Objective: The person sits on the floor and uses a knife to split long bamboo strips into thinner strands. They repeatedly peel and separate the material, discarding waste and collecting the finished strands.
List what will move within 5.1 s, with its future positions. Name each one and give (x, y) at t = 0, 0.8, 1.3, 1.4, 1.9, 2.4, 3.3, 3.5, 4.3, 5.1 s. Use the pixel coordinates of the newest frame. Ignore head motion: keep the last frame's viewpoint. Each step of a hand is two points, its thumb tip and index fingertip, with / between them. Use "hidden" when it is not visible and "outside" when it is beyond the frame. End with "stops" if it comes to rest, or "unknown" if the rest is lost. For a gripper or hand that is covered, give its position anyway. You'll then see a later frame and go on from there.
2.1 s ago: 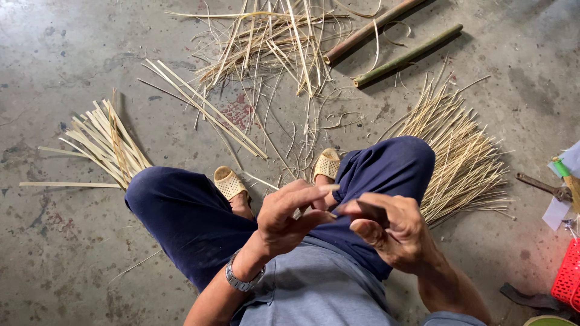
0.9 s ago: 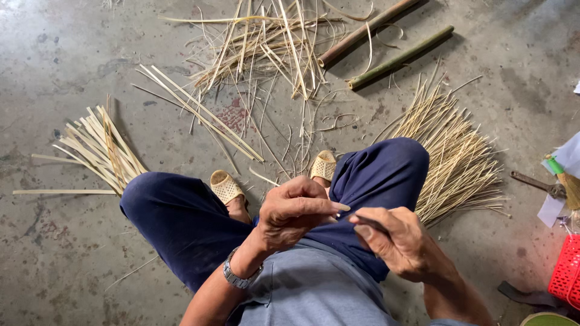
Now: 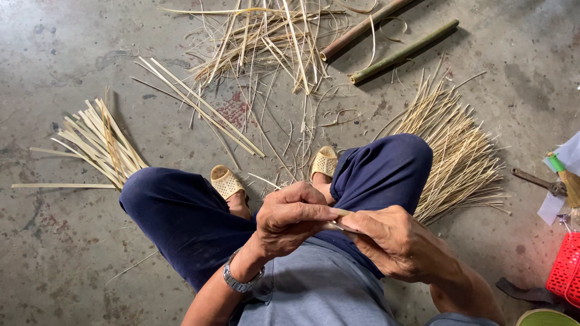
wooden-handled knife: (355, 231) (348, 240) (350, 229) (358, 231) (361, 227) (358, 223) (360, 220) (383, 214) (366, 190) (389, 180)
thin bamboo strip: (290, 194) (270, 189) (291, 206) (296, 209) (301, 211) (319, 215) (323, 216) (323, 211) (320, 187) (319, 166)
left hand: (332, 229)/(335, 212) (332, 238)/(333, 223) (328, 231)/(327, 207) (322, 226)/(322, 206) (323, 232)/(322, 206) (331, 223)/(330, 208) (318, 223)/(321, 208) (319, 217)/(320, 204) (320, 188)/(313, 183) (278, 155)/(283, 155)
right hand: (349, 239)/(341, 221) (355, 254)/(346, 236) (349, 241)/(347, 230) (348, 237)/(346, 226) (347, 235)/(344, 226) (343, 232)/(344, 225) (349, 226)/(343, 219) (361, 211)/(347, 193) (354, 171)/(346, 169) (386, 149)/(375, 155)

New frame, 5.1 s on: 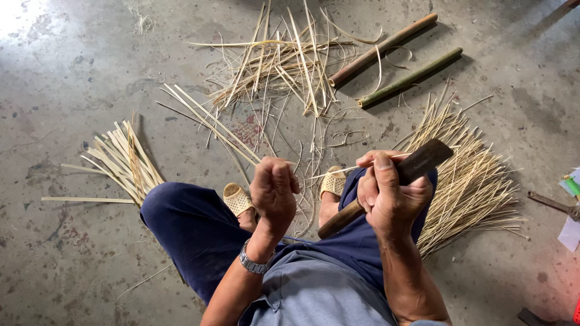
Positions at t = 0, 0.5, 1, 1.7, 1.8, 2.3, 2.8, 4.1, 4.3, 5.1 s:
wooden-handled knife: (388, 187) (419, 182) (449, 177) (457, 177) (457, 178) (472, 182) (355, 199) (332, 188) (335, 185) (321, 195)
thin bamboo strip: (322, 175) (325, 174) (332, 184) (332, 191) (330, 190) (327, 192) (321, 111) (338, 142) (343, 142) (329, 155)
left hand: (284, 165)/(288, 165) (295, 171)/(295, 170) (282, 173)/(294, 177) (275, 186)/(288, 191) (279, 188)/(288, 190) (280, 195)/(287, 201) (277, 175)/(287, 182) (282, 175)/(291, 175) (294, 178)/(303, 176) (280, 176)/(288, 180)
right hand: (383, 158)/(374, 164) (423, 151)/(408, 160) (458, 146)/(451, 153) (484, 141)/(471, 151) (486, 144)/(472, 151) (500, 153)/(481, 158) (340, 178)/(330, 170) (312, 167)/(308, 172) (315, 159)/(310, 163) (296, 177)/(290, 178)

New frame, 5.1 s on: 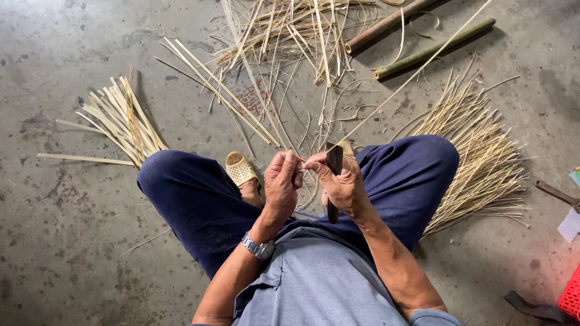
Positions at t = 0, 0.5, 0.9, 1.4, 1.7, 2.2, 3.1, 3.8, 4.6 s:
wooden-handled knife: (333, 181) (329, 180) (331, 181) (336, 174) (335, 177) (347, 167) (503, 132) (440, 164) (468, 137)
thin bamboo strip: (344, 138) (342, 132) (336, 122) (316, 103) (314, 105) (340, 87) (524, 64) (479, 112) hidden
left hand: (289, 155)/(297, 160) (295, 157)/(306, 150) (287, 154)/(293, 141) (302, 171)/(300, 146) (311, 176)/(305, 147) (309, 176)/(315, 166) (290, 172)/(293, 169) (296, 160)/(296, 161) (275, 134)/(272, 135)
right hand: (308, 160)/(301, 161) (306, 165)/(304, 163) (308, 164)/(305, 164) (307, 146)/(306, 151) (305, 153)/(302, 155) (326, 143)/(324, 142) (493, 92)/(495, 96) (443, 129)/(441, 134) (477, 118)/(453, 112)

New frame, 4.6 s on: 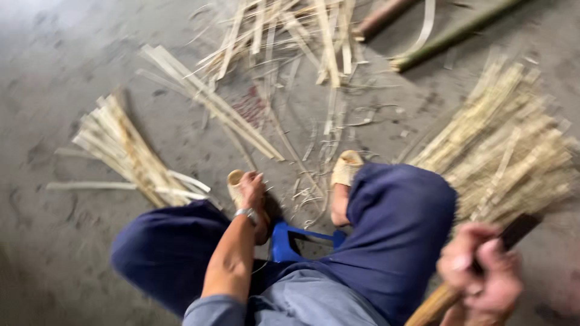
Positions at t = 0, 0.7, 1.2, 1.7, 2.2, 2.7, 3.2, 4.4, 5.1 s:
wooden-handled knife: (476, 267) (329, 261) (319, 262) (320, 260) (318, 256) (316, 256) (317, 257) outside outside
long flat bamboo strip: (208, 103) (208, 103) (208, 103) (208, 103) (208, 103) (208, 103) (202, 136) (168, 245) (95, 219)
left hand: (262, 168)/(260, 168) (243, 182)/(234, 183) (248, 168)/(248, 174) (270, 170)/(264, 176) (275, 173)/(273, 174) (293, 181)/(284, 187) (293, 184)/(290, 188) (12, 222)/(30, 215) outside
right hand: (493, 238)/(458, 223) (313, 248)/(301, 244) (300, 250)/(293, 238) (305, 258)/(298, 245) (303, 260)/(298, 247) (301, 260)/(297, 246) (302, 260)/(298, 247) (306, 315)/(311, 320) (344, 289)/(332, 275)

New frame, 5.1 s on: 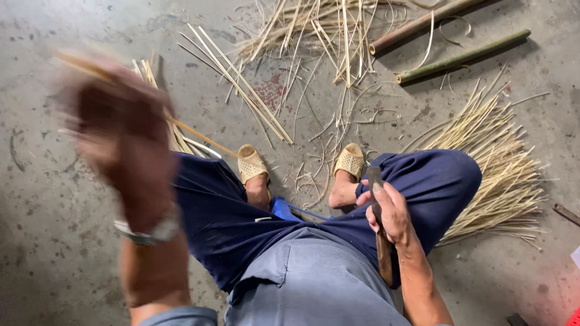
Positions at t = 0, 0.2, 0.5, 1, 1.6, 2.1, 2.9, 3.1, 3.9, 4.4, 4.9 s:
wooden-handled knife: (381, 222) (390, 226) (396, 226) (365, 231) (359, 234) (359, 235) (361, 232) (358, 225) (378, 224) (365, 217) (370, 216)
long flat bamboo strip: (159, 113) (299, 174) (311, 190) (301, 195) (296, 196) (297, 198) (295, 200) (301, 205) (323, 210) (346, 212) (375, 214)
left hand: (89, 106)/(118, 93) (324, 189)/(326, 175) (339, 217)/(344, 195) (340, 231)/(342, 212) (340, 234)/(344, 215) (342, 237)/(345, 217) (344, 232)/(348, 219) (339, 237)/(343, 210) (323, 219)/(328, 201) (333, 226)/(335, 199) (328, 216)/(327, 204)
right hand: (377, 183)/(363, 181) (390, 199)/(373, 193) (382, 223)/(370, 207) (361, 237)/(352, 222) (361, 243)/(348, 222) (358, 241)/(349, 222) (355, 240)/(347, 220) (354, 236)/(352, 216) (366, 229)/(360, 222) (357, 223)/(352, 219) (362, 225)/(359, 217)

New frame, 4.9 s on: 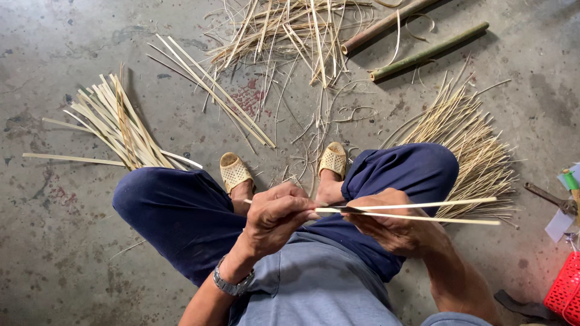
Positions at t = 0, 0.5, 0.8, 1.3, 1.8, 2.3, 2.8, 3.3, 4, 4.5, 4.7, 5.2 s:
wooden-handled knife: (357, 213) (371, 213) (364, 215) (369, 211) (361, 209) (345, 207) (346, 204) (342, 201) (330, 214) (329, 211) (321, 214) (360, 199)
long flat bamboo strip: (362, 211) (400, 213) (400, 214) (400, 206) (404, 204) (407, 201) (419, 190) (423, 179) (414, 132) (364, 143) (354, 137) (294, 106)
left hand: (316, 217)/(314, 205) (318, 218)/(318, 197) (320, 217)/(319, 204) (306, 215)/(306, 204) (315, 222)/(313, 194) (325, 213)/(326, 201) (306, 215)/(310, 202) (300, 212)/(309, 201) (338, 181)/(359, 171) (347, 171)/(355, 173) (345, 155)/(353, 158) (298, 89)/(304, 92)
right hand: (351, 223)/(347, 215) (364, 216)/(354, 214) (358, 224)/(353, 218) (363, 219)/(359, 217) (351, 214)/(349, 210) (339, 215)/(338, 210) (341, 211)/(343, 208) (338, 211)/(329, 203) (326, 222)/(325, 219) (323, 222)/(329, 225) (318, 224)/(327, 227) (336, 192)/(330, 187)

